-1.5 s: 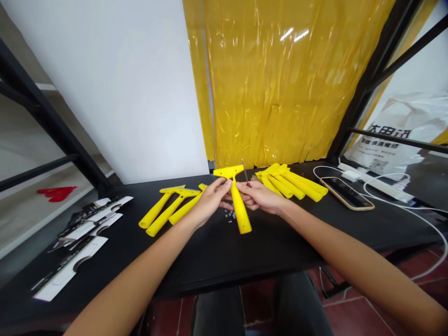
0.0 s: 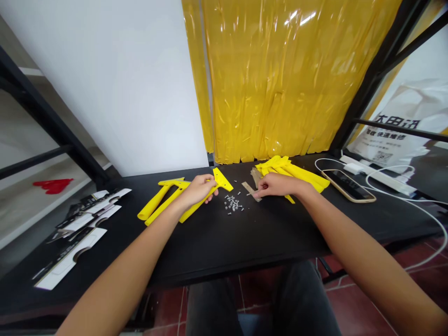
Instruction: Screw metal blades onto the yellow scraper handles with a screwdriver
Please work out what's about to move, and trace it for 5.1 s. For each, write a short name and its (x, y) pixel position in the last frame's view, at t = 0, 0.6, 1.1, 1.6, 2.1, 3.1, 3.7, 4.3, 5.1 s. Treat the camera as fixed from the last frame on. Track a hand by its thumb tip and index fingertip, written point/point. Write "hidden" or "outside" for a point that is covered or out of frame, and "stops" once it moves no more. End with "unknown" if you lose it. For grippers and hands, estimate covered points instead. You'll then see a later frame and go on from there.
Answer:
yellow scraper handle: (203, 197) (205, 199) (204, 198) (205, 204) stops
small screwdriver: (258, 191) (252, 189) (251, 176) (234, 198) (236, 197) (241, 185) (241, 186) (240, 182) (238, 176)
metal scraper blade: (251, 191) (247, 192) (251, 190) (228, 182) (225, 183) (225, 181) (227, 188) (222, 182) (230, 182)
small silver screw: hidden hidden (236, 177) (244, 239) stops
left hand: (216, 184)/(216, 187) (220, 187)/(219, 190) (219, 187)/(220, 190) (226, 187)/(226, 193) (228, 183)/(222, 195) (231, 186)/(225, 193) (233, 189)/(222, 199) (231, 186)/(221, 196) (232, 185)/(221, 197)
right hand: (256, 196)/(264, 197) (253, 203)/(242, 182) (248, 185)/(253, 181) (239, 193)/(230, 193) (239, 192)/(228, 192) (231, 188)/(229, 188) (230, 189)/(234, 188) (231, 185)/(233, 183) (234, 175)/(242, 186)

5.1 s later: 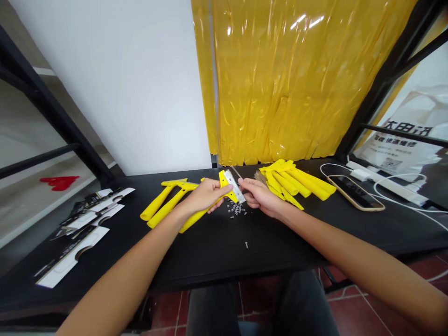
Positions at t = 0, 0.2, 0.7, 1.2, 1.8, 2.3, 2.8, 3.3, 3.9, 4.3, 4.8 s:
small screwdriver: (242, 180) (255, 174) (251, 178) (242, 184) (242, 187) (263, 169) (273, 175) (257, 172) (244, 183) (243, 186) (242, 188)
metal scraper blade: (234, 186) (234, 186) (234, 183) (235, 182) (233, 188) (229, 186) (229, 188) (230, 188) (229, 185) (234, 192) (240, 197)
yellow clamp plate: hidden hidden hidden hidden hidden hidden (268, 180) (248, 181) (235, 192) stops
left hand: (236, 189)/(224, 201) (235, 188)/(224, 201) (235, 187)/(223, 200) (236, 191)/(225, 200) (236, 192)/(224, 205) (231, 186)/(219, 203) (231, 187)/(219, 204) (231, 187)/(220, 204) (228, 189)/(224, 203) (236, 201)/(226, 207) (237, 199)/(225, 207)
right hand: (238, 179)/(246, 190) (244, 175)/(246, 184) (235, 187)/(238, 188) (236, 188)/(242, 189) (233, 192)/(239, 193) (256, 170)/(258, 175) (268, 186)/(274, 183) (250, 180)/(251, 180) (234, 192)/(236, 189) (234, 193)/(235, 191) (233, 192)/(237, 193)

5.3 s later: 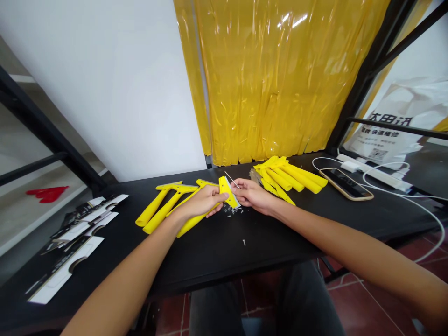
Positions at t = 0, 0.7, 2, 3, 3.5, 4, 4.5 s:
yellow scraper handle: (200, 213) (201, 213) (197, 206) (195, 205) (195, 205) (197, 206) (205, 213)
small screwdriver: (235, 184) (235, 184) (241, 222) (243, 182) (242, 191) (241, 187) (245, 182)
metal scraper blade: (234, 195) (234, 195) (222, 182) (219, 180) (219, 180) (221, 182) (232, 185)
yellow clamp plate: (227, 192) (228, 194) (218, 184) (215, 182) (214, 182) (217, 185) (230, 189)
left hand: (231, 198)/(221, 208) (231, 199)/(222, 208) (221, 188)/(216, 197) (219, 186)/(212, 196) (218, 186)/(211, 196) (221, 188)/(214, 198) (232, 193)/(225, 204)
right hand: (229, 191)/(232, 189) (229, 190)/(234, 189) (249, 245)/(238, 240) (238, 186)/(234, 191) (236, 202)/(232, 199) (233, 194)/(234, 196) (232, 186)/(230, 186)

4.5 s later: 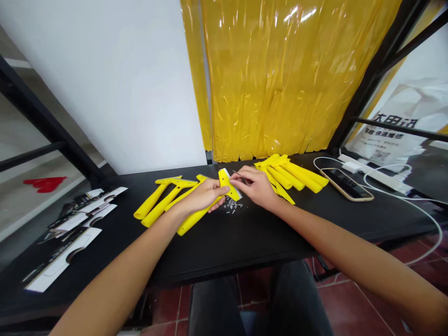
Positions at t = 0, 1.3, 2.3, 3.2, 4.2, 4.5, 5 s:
yellow scraper handle: (204, 208) (218, 194) (198, 184) (201, 197) (204, 201) stops
small screwdriver: (245, 178) (240, 173) (245, 169) (247, 173) (243, 168) stops
metal scraper blade: (232, 181) (241, 189) (214, 164) (209, 170) (217, 173) stops
yellow clamp plate: (229, 185) (236, 189) (212, 169) (209, 173) (217, 177) stops
left hand: (231, 188)/(224, 199) (230, 192)/(230, 180) (215, 177)/(212, 183) (216, 178)/(213, 178) (220, 182)/(218, 183) stops
right hand: (231, 182)/(230, 181) (230, 181)/(238, 185) (243, 170)/(237, 171) (247, 165)/(246, 173) (247, 161)/(245, 167) stops

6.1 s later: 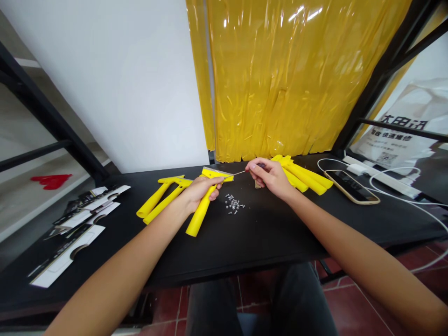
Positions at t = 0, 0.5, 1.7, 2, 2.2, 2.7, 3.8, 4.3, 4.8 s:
yellow scraper handle: (204, 201) (204, 201) (204, 200) (202, 202) (201, 202) (202, 199) (197, 196) (193, 194) (193, 187)
small screwdriver: (246, 171) (248, 170) (247, 169) (246, 172) (245, 172) (244, 175) (239, 173) (236, 178) (239, 175)
metal scraper blade: (218, 171) (218, 169) (217, 169) (218, 171) (217, 170) (215, 167) (212, 165) (212, 166) (213, 161)
yellow clamp plate: (217, 175) (216, 173) (216, 172) (217, 174) (215, 173) (214, 172) (210, 169) (209, 170) (211, 166)
left hand: (227, 178)/(220, 184) (226, 178)/(220, 182) (226, 176)/(218, 186) (227, 178)/(221, 185) (226, 178)/(218, 186) (224, 178)/(218, 185) (216, 176)/(213, 183) (214, 175)/(206, 184) (214, 170)/(212, 178)
right hand: (252, 165)/(247, 171) (252, 164)/(249, 170) (252, 164)/(248, 170) (251, 171)/(247, 174) (248, 170)/(246, 172) (242, 179)/(243, 174) (243, 175)/(243, 174) (240, 177)/(243, 188) (243, 173)/(243, 182)

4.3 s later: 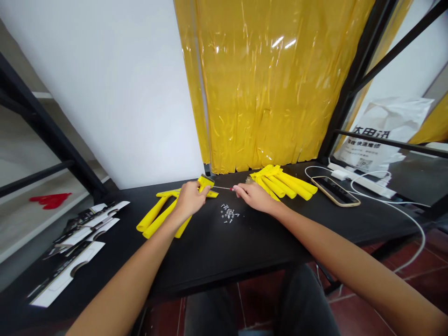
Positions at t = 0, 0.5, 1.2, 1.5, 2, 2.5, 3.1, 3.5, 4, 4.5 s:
yellow scraper handle: (191, 205) (191, 199) (192, 197) (194, 196) (196, 198) (194, 198) (193, 197) (194, 198) stops
small screwdriver: (231, 189) (233, 185) (231, 182) (232, 184) (233, 183) (231, 182) (231, 184) (231, 184) (232, 185) (242, 170)
left hand: (210, 186)/(203, 196) (210, 182)/(208, 189) (208, 180)/(211, 177) (210, 180)/(211, 173) (217, 187)/(212, 174) (218, 185)/(213, 170) (211, 183)/(213, 176) (212, 186)/(213, 175) (212, 186)/(213, 174) (214, 183)/(209, 187)
right hand: (234, 188)/(238, 197) (237, 184)/(238, 192) (234, 186)/(233, 185) (233, 188)/(233, 187) (234, 185)/(234, 185) (233, 186)/(234, 186) (234, 186)/(236, 191) (232, 187)/(235, 191) (235, 185)/(240, 193) (244, 174)/(242, 178)

